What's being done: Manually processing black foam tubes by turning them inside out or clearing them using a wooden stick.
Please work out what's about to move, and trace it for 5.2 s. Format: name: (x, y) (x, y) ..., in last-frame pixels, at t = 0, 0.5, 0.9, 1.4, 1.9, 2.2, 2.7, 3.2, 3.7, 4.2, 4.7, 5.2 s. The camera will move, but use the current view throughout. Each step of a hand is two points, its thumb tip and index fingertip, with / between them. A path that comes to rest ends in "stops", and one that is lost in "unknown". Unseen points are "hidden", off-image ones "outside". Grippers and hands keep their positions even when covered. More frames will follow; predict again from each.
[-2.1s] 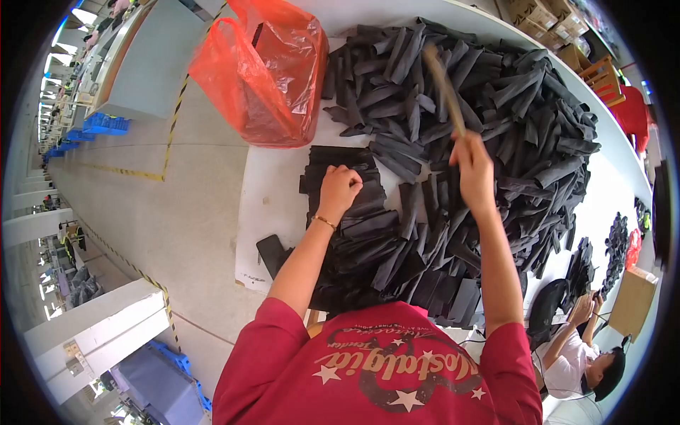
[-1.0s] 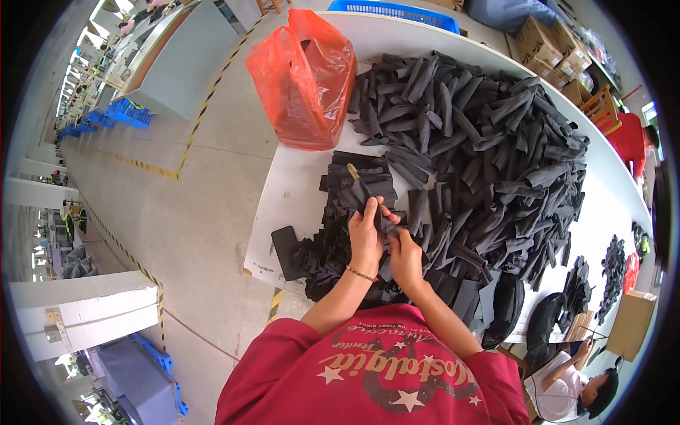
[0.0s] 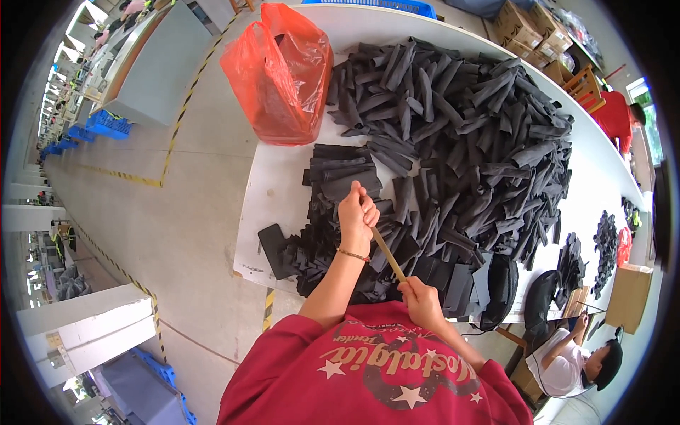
wooden stick: (382, 245) (386, 279) (409, 176) (431, 113) (407, 148) (419, 189) (386, 193) (358, 212) (384, 217) (393, 276) (409, 171) (434, 87)
black foam tube: (365, 215) (344, 217) (376, 212) (400, 200) hidden hidden hidden hidden hidden hidden hidden hidden
black foam tube: hidden hidden hidden hidden (355, 169) (358, 170) (384, 190) (358, 212) (382, 216) (349, 219) (400, 217) (421, 137)
left hand: (352, 180)/(364, 193) (319, 166)/(331, 170) (350, 182)/(361, 188) (401, 215)/(399, 226) (361, 177)/(359, 175) (359, 175)/(358, 172) (398, 202)/(397, 198) (347, 188)/(358, 190) (376, 189)/(389, 187) (321, 168)/(339, 169) (408, 216)/(406, 227) (369, 191)/(366, 188)
right hand: (404, 284)/(403, 287) (406, 309)/(408, 311) (398, 216)/(398, 213) (417, 158)/(421, 171) (437, 177)/(435, 173) (446, 209)/(445, 202) (413, 217)/(409, 203) (381, 246)/(381, 243) (398, 255)/(396, 259) (414, 305)/(417, 305) (406, 207)/(410, 211) (429, 118)/(439, 116)

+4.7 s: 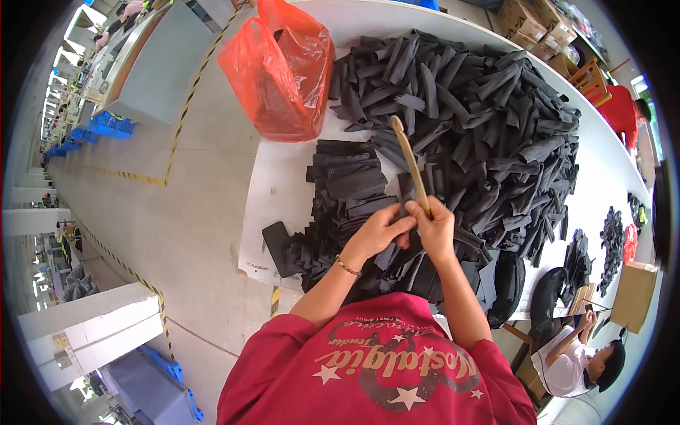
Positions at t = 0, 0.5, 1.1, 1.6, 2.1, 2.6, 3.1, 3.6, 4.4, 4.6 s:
wooden stick: (412, 168) (437, 80) (419, 191) (422, 206) (424, 212) (394, 202) (366, 201) (399, 253) (401, 178) (470, 112)
black foam tube: (404, 216) (424, 132) hidden hidden hidden hidden hidden hidden hidden hidden
black foam tube: hidden hidden (364, 174) (359, 184) (356, 189) (378, 199) (365, 201) (356, 208) (398, 211) (411, 182)
left hand: (412, 215)/(410, 226) (371, 189)/(369, 186) (367, 177)/(367, 172) (363, 181)/(362, 175) (365, 186)/(364, 182) (393, 204)/(392, 200) (360, 186)/(371, 188) (334, 168)/(346, 176) (407, 205)/(403, 204) (411, 203)/(411, 219)
right hand: (410, 205)/(413, 209) (433, 112)/(443, 111) (452, 207)/(451, 201) (458, 223)/(457, 216) (461, 232)/(460, 225) (428, 224)/(425, 211) (390, 231)/(389, 224) (418, 286)/(426, 281) (409, 206)/(408, 204) (430, 148)/(431, 149)

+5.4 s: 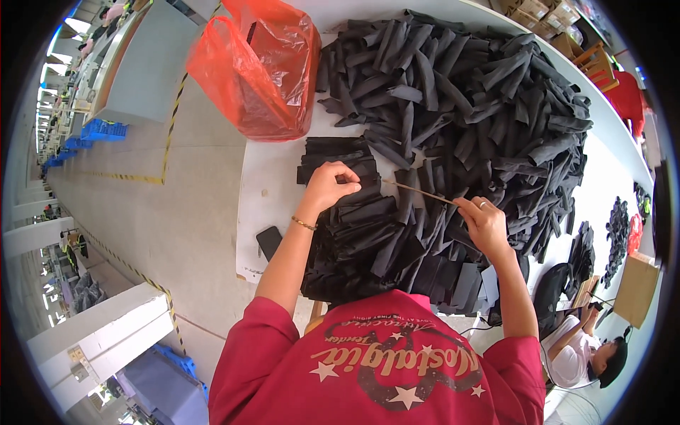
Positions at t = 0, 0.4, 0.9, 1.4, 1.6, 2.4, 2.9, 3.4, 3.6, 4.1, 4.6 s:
wooden stick: (421, 191) (374, 203) (360, 213) (397, 265) (411, 211) (443, 36) (411, 185) (360, 201) (351, 202) (386, 272) (397, 159)
black foam tube: (356, 182) (372, 204) (359, 215) (345, 217) (384, 232) (442, 85) hidden hidden hidden hidden hidden
black foam tube: hidden hidden hidden hidden hidden hidden (351, 172) (356, 203) (351, 204) (341, 223) (392, 216)
left hand: (357, 189)/(354, 182) (396, 214)/(396, 204) (353, 197)/(362, 198) (299, 172)/(317, 181) (354, 189)/(371, 195) (354, 167)/(348, 164) (351, 174)/(352, 168) (335, 191)/(335, 178) (348, 193)/(357, 189) (301, 163)/(315, 165) (400, 214)/(406, 213)
right hand: (464, 209)/(460, 200) (418, 219)/(411, 205) (385, 244)/(383, 237) (411, 296)/(419, 290) (397, 239)/(402, 230) (451, 70)/(458, 69) (453, 201)/(450, 194) (392, 225)/(390, 215) (379, 228)/(383, 229) (410, 300)/(413, 301) (396, 197)/(397, 199)

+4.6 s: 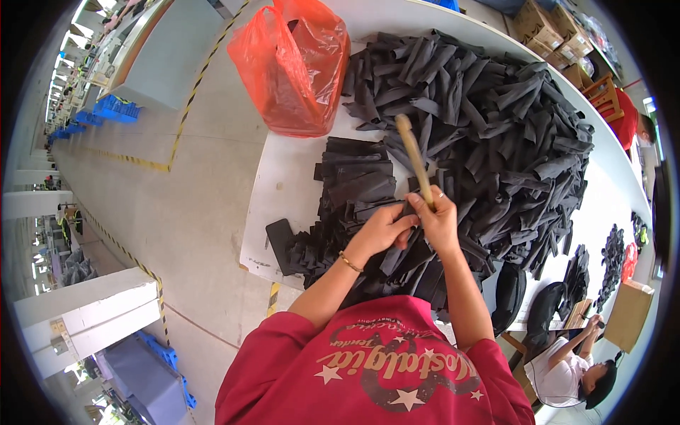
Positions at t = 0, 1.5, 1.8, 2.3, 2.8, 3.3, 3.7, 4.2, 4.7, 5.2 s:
wooden stick: (415, 161) (384, 198) (370, 199) (378, 231) (415, 219) (478, 135) (478, 58) (428, 184) (431, 199) (440, 199)
black foam tube: hidden (384, 198) (371, 200) (365, 201) (391, 223) (425, 191) (464, 103) hidden hidden hidden
left hand: (415, 212)/(419, 214) (382, 199)/(365, 172) (368, 196)/(376, 194) (362, 177)/(370, 186) (361, 179)/(374, 188) (418, 210)/(416, 226) (374, 186)/(369, 185) (374, 186)/(371, 185) (377, 192)/(375, 187) (380, 194)/(379, 188)
right hand: (412, 197)/(412, 199) (407, 229)/(405, 224) (386, 231)/(386, 230) (390, 266)/(391, 271) (406, 236)/(415, 226) (439, 169)/(438, 175) (470, 91)/(474, 91) (461, 200)/(459, 195) (466, 210)/(465, 206) (479, 215)/(478, 208)

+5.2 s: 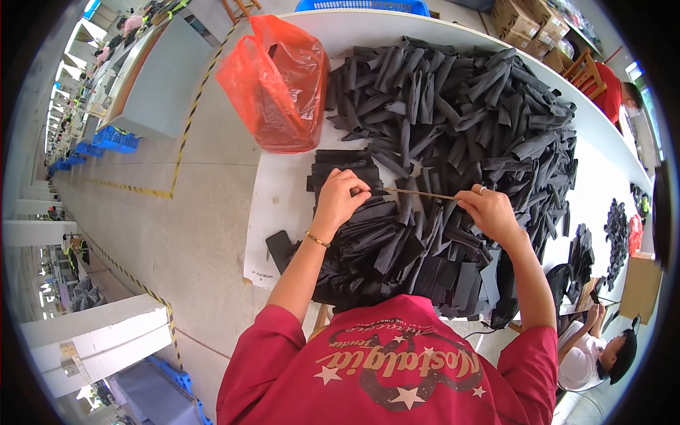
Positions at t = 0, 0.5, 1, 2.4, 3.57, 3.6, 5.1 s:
wooden stick: (423, 193) (390, 201) (361, 201) (467, 79) (428, 185) (427, 185) (433, 212)
black foam tube: (363, 192) (373, 198) (362, 203) (420, 151) hidden hidden hidden
black foam tube: hidden hidden hidden hidden (347, 164) (347, 164) (387, 204)
left hand: (367, 195)/(365, 190) (392, 202)/(391, 197) (353, 188)/(362, 186) (412, 175)/(414, 190) (350, 168)/(348, 165) (350, 168)/(348, 165) (393, 201)/(392, 198)
right hand: (463, 203)/(461, 197) (435, 213)/(430, 202) (382, 231)/(382, 223) (436, 115)/(434, 120) (448, 209)/(448, 207) (448, 210)/(447, 208) (459, 220)/(458, 212)

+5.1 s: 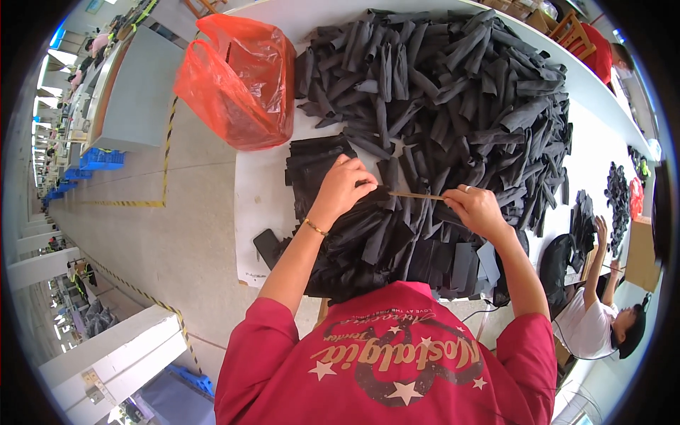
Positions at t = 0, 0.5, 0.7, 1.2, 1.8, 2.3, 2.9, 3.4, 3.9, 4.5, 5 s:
wooden stick: (419, 195) (358, 197) (356, 202) (405, 241) (406, 88) (466, 12) (449, 228) (452, 237) (459, 234) (374, 232) (380, 248)
black foam tube: (368, 192) (357, 197) (355, 202) (362, 205) (401, 164) hidden hidden hidden hidden hidden hidden
black foam tube: hidden hidden hidden hidden hidden hidden (394, 245) (397, 245) (400, 240) (374, 234) (359, 231)
left hand: (374, 189)/(373, 185) (355, 188)/(365, 185) (347, 183)/(356, 184) (327, 171)/(342, 176) (401, 181)/(402, 196) (368, 180)/(370, 190) (404, 246)/(398, 243) (406, 247)/(400, 242) (405, 244)/(401, 237) (358, 219)/(355, 204) (348, 196)/(356, 201)
right hand: (448, 202)/(446, 193) (384, 224)/(383, 214) (378, 234)/(380, 232) (408, 263)/(418, 258) (414, 141)/(418, 145) (460, 14)/(464, 20) (488, 235)/(486, 229) (496, 235)/(489, 231) (506, 234)/(503, 229) (405, 254)/(402, 245) (401, 274)/(401, 273)

